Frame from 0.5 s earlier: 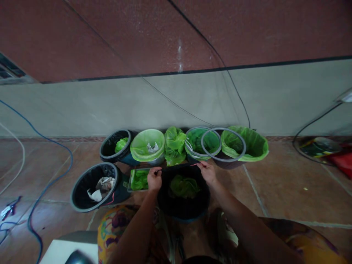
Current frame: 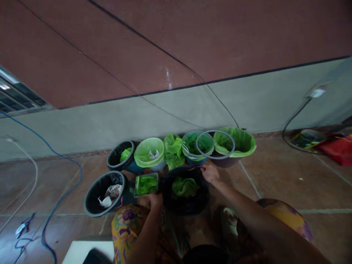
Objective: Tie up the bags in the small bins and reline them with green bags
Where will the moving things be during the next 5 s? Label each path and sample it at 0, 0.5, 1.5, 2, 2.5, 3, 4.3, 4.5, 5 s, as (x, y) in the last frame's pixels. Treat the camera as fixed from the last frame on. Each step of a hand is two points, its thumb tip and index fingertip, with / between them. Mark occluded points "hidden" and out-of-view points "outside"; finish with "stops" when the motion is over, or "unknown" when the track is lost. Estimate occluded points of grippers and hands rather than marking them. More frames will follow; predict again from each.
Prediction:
black trash bag with red drawstring: (185, 197) (186, 197) (192, 190) (194, 194) (191, 193) (190, 189) (191, 193) stops
left hand: (160, 194)/(162, 193) (160, 198)/(161, 195) (176, 177)/(174, 173) (193, 166)/(190, 161) (186, 177)/(188, 179) (177, 174)/(178, 176) (189, 177)/(188, 185) (188, 178)/(188, 184) (187, 182)/(186, 181)
right hand: (202, 169)/(200, 171) (202, 171)/(202, 175) (194, 169)/(188, 167) (183, 180)/(183, 182) (184, 170)/(185, 177) (209, 183)/(208, 179) (187, 183)/(184, 176) (189, 179)/(189, 180) (194, 186)/(195, 189)

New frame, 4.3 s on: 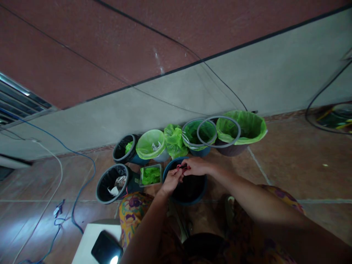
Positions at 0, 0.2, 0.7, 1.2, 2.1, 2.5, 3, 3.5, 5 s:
left hand: (184, 169)/(184, 176) (183, 169)/(185, 175) (183, 173)/(183, 172) (178, 173)/(180, 168) (179, 179)/(180, 184) (175, 166)/(177, 171) (181, 169)/(182, 171) (176, 168)/(178, 173) unknown
right hand: (183, 174)/(181, 167) (186, 170)/(186, 171) (190, 177)/(192, 180) (183, 172)/(180, 173) (189, 159)/(186, 160) (184, 160)/(182, 163) (183, 158)/(175, 155) (193, 151)/(191, 146) (181, 172)/(179, 174)

